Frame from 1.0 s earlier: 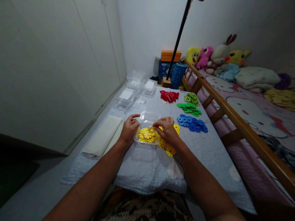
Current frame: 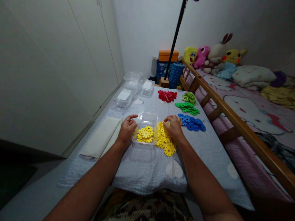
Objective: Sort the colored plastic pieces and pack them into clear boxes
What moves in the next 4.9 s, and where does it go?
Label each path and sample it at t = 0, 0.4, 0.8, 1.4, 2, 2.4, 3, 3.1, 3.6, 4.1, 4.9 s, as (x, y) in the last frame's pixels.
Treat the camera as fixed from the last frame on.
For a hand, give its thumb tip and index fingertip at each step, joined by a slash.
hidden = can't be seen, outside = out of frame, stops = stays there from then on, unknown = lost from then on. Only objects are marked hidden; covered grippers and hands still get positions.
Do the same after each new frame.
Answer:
yellow plastic snowflake piece: (164, 123) (159, 118) (150, 127) (150, 125) (150, 125) (150, 125) hidden hidden hidden hidden hidden
yellow plastic snowflake piece: hidden hidden hidden hidden (165, 129) (158, 122) (149, 129) hidden hidden hidden hidden
yellow plastic snowflake piece: hidden hidden hidden hidden hidden hidden hidden hidden hidden (164, 125) (150, 126)
right hand: (165, 123)/(163, 123) (163, 119)/(163, 121) (154, 126)/(153, 127) (166, 127)/(164, 125) (166, 131)/(166, 130) (161, 123)/(163, 125) (152, 128)/(150, 129) (154, 126)/(152, 127) (166, 131)/(166, 127) (167, 126)/(166, 126) (153, 125)/(151, 126)

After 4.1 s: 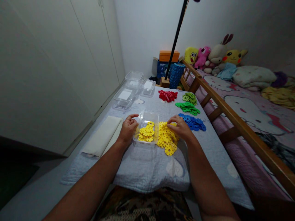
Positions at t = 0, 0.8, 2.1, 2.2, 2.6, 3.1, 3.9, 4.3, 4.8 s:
yellow plastic snowflake piece: (165, 125) (151, 125) hidden hidden hidden hidden hidden hidden hidden
yellow plastic snowflake piece: hidden hidden (161, 126) (161, 125) (160, 118) (146, 124) hidden hidden hidden
yellow plastic snowflake piece: hidden hidden hidden hidden hidden hidden hidden (160, 131) (163, 120)
right hand: (167, 125)/(167, 126) (154, 124)/(152, 125) (162, 129)/(161, 127) (162, 128)/(162, 127) (163, 119)/(164, 120) (149, 122)/(147, 123) (159, 136)/(158, 130) (157, 136)/(156, 129) (161, 124)/(162, 118)

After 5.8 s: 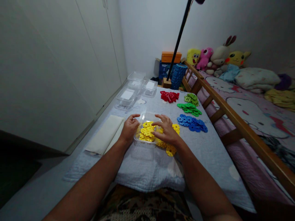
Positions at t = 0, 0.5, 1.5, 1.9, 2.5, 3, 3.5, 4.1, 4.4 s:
yellow plastic snowflake piece: hidden hidden (162, 130) (162, 130) (163, 124) (153, 125) hidden hidden hidden
right hand: (153, 133)/(152, 126) (161, 132)/(160, 129) (161, 133)/(160, 129) (161, 133)/(160, 129) (166, 124)/(167, 125) (156, 124)/(154, 125) (159, 122)/(156, 122) (168, 126)/(166, 124) (167, 125)/(166, 124)

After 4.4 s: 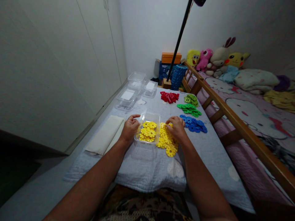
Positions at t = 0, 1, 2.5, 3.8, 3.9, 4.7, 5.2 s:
yellow plastic snowflake piece: (165, 125) (152, 124) hidden hidden hidden hidden hidden
yellow plastic snowflake piece: hidden hidden (167, 125) (153, 124) (152, 124) hidden hidden
right hand: (167, 125)/(166, 125) (155, 122)/(154, 124) (168, 127)/(166, 123) (157, 123)/(154, 124) (156, 123)/(153, 124) (165, 125)/(163, 123) (165, 125)/(164, 125)

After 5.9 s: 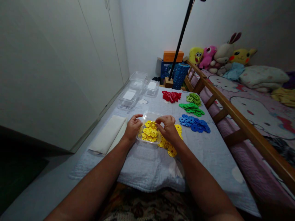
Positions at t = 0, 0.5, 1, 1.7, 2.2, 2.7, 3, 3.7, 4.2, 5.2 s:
yellow plastic snowflake piece: hidden hidden hidden (165, 127) (158, 122) (154, 124) hidden hidden hidden hidden
yellow plastic snowflake piece: hidden hidden hidden hidden hidden hidden hidden (175, 127) (172, 122) (154, 124)
right hand: (157, 124)/(155, 124) (155, 127)/(150, 127) (167, 126)/(165, 124) (167, 127)/(167, 128) (162, 123)/(162, 123) (159, 125)/(157, 126) (170, 118)/(167, 118) (177, 128)/(174, 126) (174, 121)/(176, 121) (157, 116)/(155, 115)

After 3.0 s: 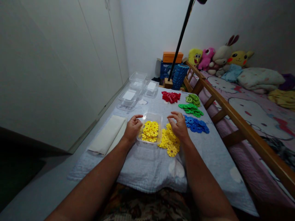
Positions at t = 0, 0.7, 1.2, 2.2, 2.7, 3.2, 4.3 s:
yellow plastic snowflake piece: hidden (174, 127) (172, 122) (154, 124) hidden hidden hidden
right hand: (169, 119)/(167, 119) (176, 129)/(174, 126) (174, 122)/(175, 122) (157, 116)/(155, 115) (177, 127)/(174, 127) (162, 137)/(162, 129) (162, 135)/(162, 129)

